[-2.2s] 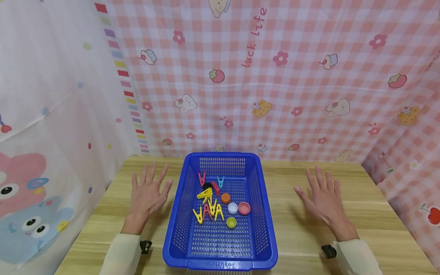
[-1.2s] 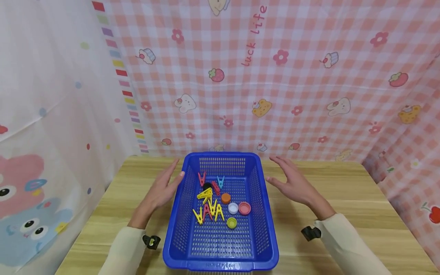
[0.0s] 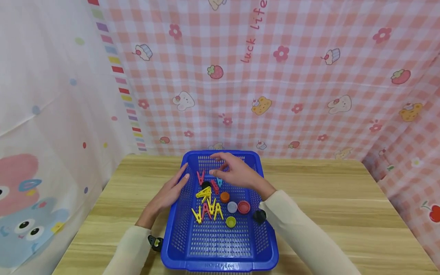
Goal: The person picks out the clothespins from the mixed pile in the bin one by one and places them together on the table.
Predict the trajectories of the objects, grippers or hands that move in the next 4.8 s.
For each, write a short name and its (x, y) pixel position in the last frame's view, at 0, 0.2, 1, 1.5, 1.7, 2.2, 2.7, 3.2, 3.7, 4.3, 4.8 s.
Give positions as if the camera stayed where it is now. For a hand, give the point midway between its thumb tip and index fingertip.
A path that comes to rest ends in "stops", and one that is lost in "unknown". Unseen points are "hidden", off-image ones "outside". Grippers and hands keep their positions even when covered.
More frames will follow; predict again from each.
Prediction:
right hand: (209, 163) (204, 166) (202, 179) (205, 183) (205, 185) (204, 187) stops

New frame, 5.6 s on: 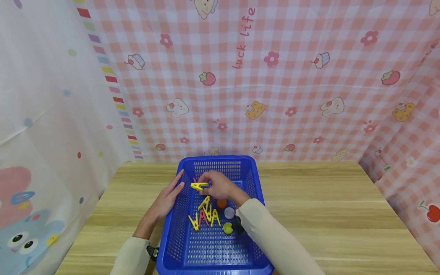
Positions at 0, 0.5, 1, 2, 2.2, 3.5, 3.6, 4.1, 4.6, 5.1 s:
yellow clothespin: (199, 186) (201, 182) (208, 171) (266, 158) (276, 163) (284, 181) stops
right hand: (199, 187) (201, 184) (208, 173) (263, 159) (272, 163) (280, 182) stops

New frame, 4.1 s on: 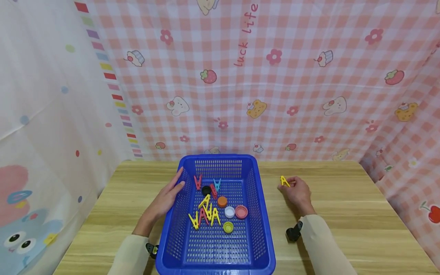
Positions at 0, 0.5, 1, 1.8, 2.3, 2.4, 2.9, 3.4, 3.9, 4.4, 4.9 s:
right hand: (280, 183) (279, 183) (279, 183) (275, 162) (258, 145) (254, 143) (229, 147) (208, 170) (209, 179) (211, 185) (212, 187)

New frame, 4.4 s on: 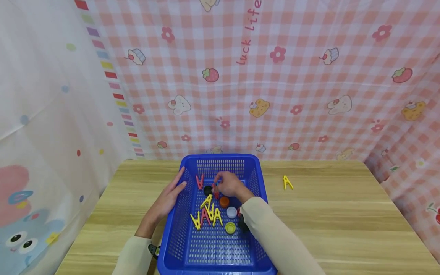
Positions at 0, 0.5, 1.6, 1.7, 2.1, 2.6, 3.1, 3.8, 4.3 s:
red clothespin: (216, 192) (216, 191) (213, 191) (213, 191) (213, 190) (212, 188) (210, 185) stops

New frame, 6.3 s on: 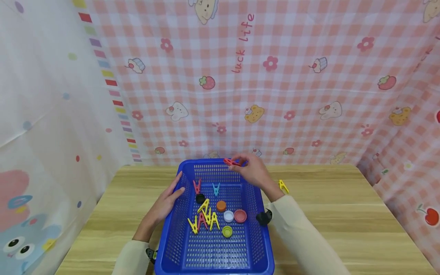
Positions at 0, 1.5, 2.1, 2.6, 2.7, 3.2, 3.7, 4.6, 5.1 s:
red clothespin: (231, 162) (281, 168) (294, 175) (298, 180) (297, 180) stops
right hand: (229, 163) (277, 168) (289, 175) (292, 181) stops

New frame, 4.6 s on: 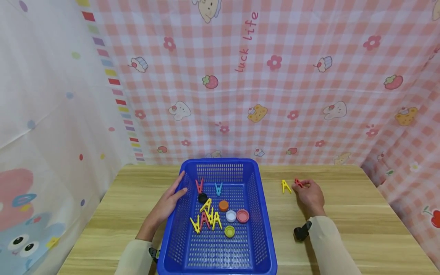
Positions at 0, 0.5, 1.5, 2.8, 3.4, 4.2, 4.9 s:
right hand: (293, 183) (294, 182) (275, 155) (218, 167) (216, 180) (216, 188) (217, 190)

